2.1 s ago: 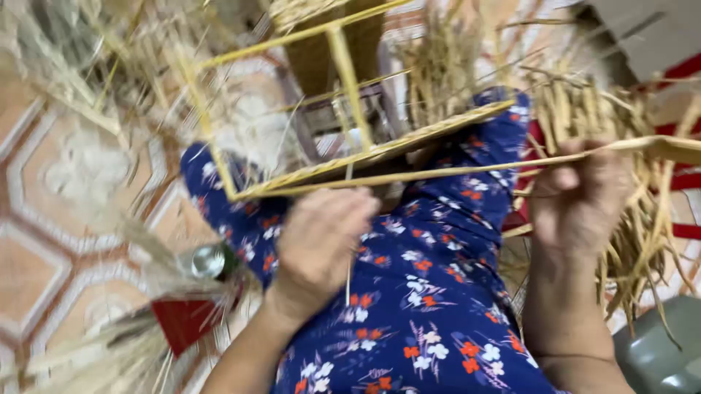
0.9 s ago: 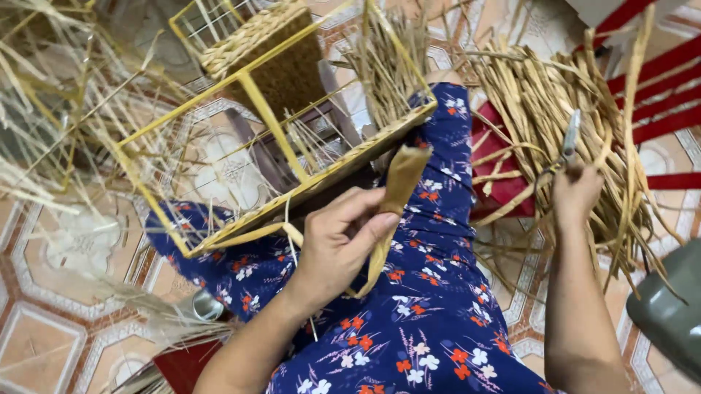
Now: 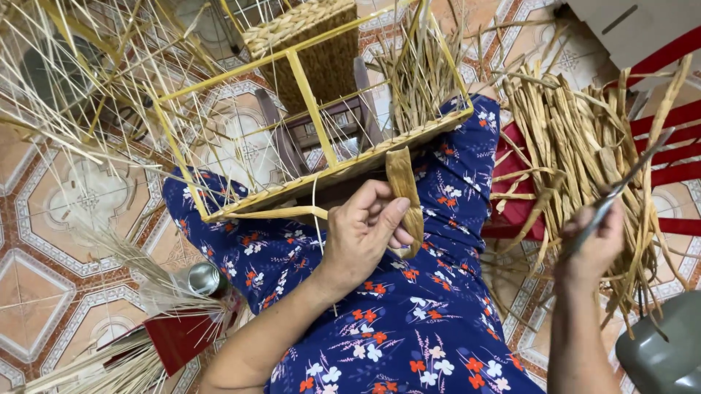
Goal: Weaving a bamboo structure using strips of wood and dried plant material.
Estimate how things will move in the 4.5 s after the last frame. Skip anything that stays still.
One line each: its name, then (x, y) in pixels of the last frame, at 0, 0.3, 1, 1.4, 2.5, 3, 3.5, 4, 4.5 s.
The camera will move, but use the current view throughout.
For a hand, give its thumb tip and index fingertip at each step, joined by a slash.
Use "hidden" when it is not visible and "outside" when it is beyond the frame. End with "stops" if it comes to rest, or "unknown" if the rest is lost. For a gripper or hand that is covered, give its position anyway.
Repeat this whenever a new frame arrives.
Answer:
metal scissors: (600, 208) (461, 240) (432, 251) (428, 239) (540, 175) (499, 166) (492, 170) (415, 223) (413, 232)
long flat dried plant strip: (407, 213) (406, 219) (399, 214) (401, 217) (428, 241) (420, 238) (398, 224) stops
left hand: (405, 204)/(404, 205) (404, 219)/(403, 215) (398, 222)/(399, 223) (406, 231)/(405, 232) (449, 269)/(435, 220) (438, 270)/(419, 214) (396, 218)/(400, 209) (388, 215)/(388, 211) (393, 219)/(394, 216)
right hand: (577, 209)/(594, 195) (447, 290)/(463, 218) (416, 287)/(427, 226) (417, 284)/(422, 224) (484, 219)/(493, 172) (445, 210)/(462, 161) (446, 203)/(466, 160) (397, 264)/(412, 207) (393, 266)/(407, 215)

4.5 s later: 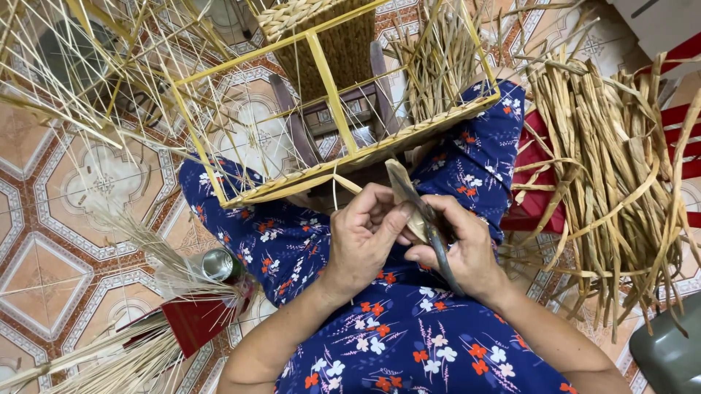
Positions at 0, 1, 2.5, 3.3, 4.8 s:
metal scissors: (425, 221) (446, 200) (429, 222) (596, 169) hidden
yellow rectangular basket frame, partly woven: (334, 101) (334, 101) (334, 101) (334, 101) (287, 121)
long flat dried plant strip: (411, 217) (415, 220) (389, 230) (424, 233) (300, 129)
left hand: (406, 206)/(407, 204) (412, 212)/(407, 201) (398, 203)/(396, 192) (416, 218)/(415, 208) (214, 235)/(196, 212)
right hand: (404, 255)/(418, 204) (421, 239)/(423, 194) (415, 261)/(429, 209) (567, 169)/(582, 157) (35, 182)/(58, 141)

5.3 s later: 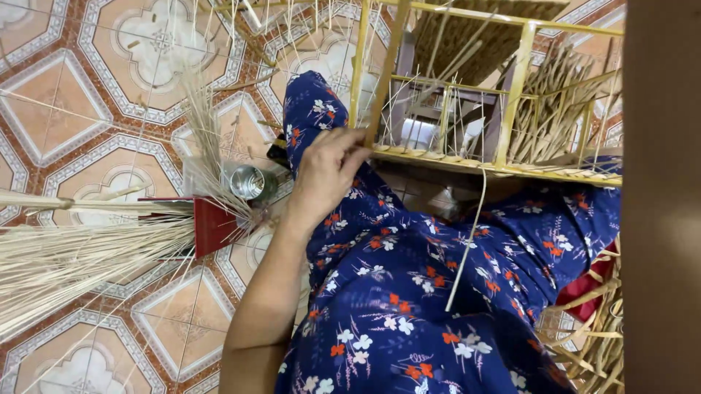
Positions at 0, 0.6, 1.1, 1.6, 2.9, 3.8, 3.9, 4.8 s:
long flat dried plant strip: (392, 55) (366, 61) (325, 67) (299, 75) (392, 191) (379, 263) (394, 312) (351, 52)
left hand: (364, 149)/(361, 136) (367, 142)/(365, 141) (377, 156)/(374, 145) (370, 158)/(371, 141) (365, 137)/(356, 124) (363, 135)/(352, 123) (364, 133)/(353, 119) (362, 143)/(364, 144)

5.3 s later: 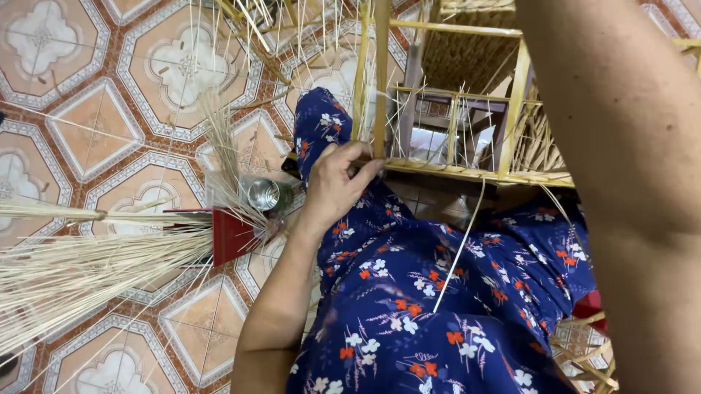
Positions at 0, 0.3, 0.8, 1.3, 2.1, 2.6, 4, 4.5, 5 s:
long flat dried plant strip: (381, 66) (404, 81) (381, 81) (378, 81) (381, 102) (436, 265) (240, 103) (424, 81) (423, 85)
left hand: (378, 166)/(371, 156) (377, 164)/(371, 152) (380, 169)/(369, 161) (377, 170)/(366, 150) (385, 158)/(375, 162) (382, 157)/(371, 158) (380, 179)/(372, 155) (384, 158)/(382, 130) (382, 157)/(381, 156)

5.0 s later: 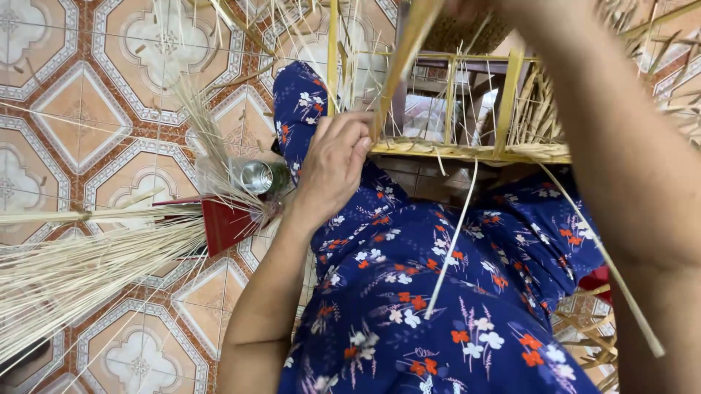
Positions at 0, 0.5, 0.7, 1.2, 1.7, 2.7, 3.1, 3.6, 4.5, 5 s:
long flat dried plant strip: (405, 55) (374, 44) (360, 51) (350, 50) (354, 53) (380, 63) (389, 177) (385, 238) (328, 269) (353, 36)
left hand: (366, 139)/(365, 137) (378, 153)/(373, 136) (375, 154)/(373, 129) (379, 152)/(368, 131) (365, 154)/(356, 127) (364, 132)/(354, 89) (363, 133)/(351, 92) (362, 132)/(355, 94) (363, 141)/(369, 139) (372, 151)/(370, 138)
right hand: outside/(434, 10) (393, 48)/(392, 62) (390, 52)/(389, 70) (387, 56)/(388, 71) (382, 76)/(382, 93) (397, 172)/(382, 157) (413, 257)/(422, 254) (397, 203)/(369, 188) (373, 239)/(375, 217) unknown

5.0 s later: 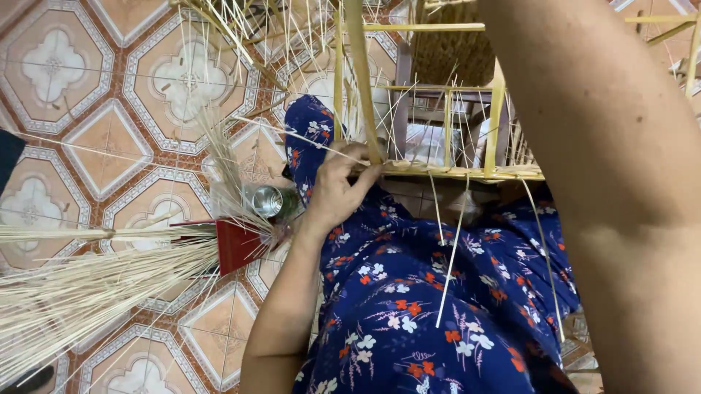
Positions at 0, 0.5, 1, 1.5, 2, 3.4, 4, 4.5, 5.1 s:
long flat dried plant strip: (359, 66) (403, 83) (373, 78) (361, 83) (362, 85) (525, 248) (265, 74) (384, 55) (397, 86)
left hand: (378, 169)/(376, 157) (388, 174)/(378, 160) (380, 175)/(372, 152) (383, 171)/(368, 150) (384, 169)/(381, 158) (380, 158)/(375, 160) (383, 170)/(378, 161) (400, 134)/(390, 135) (389, 143)/(394, 130)

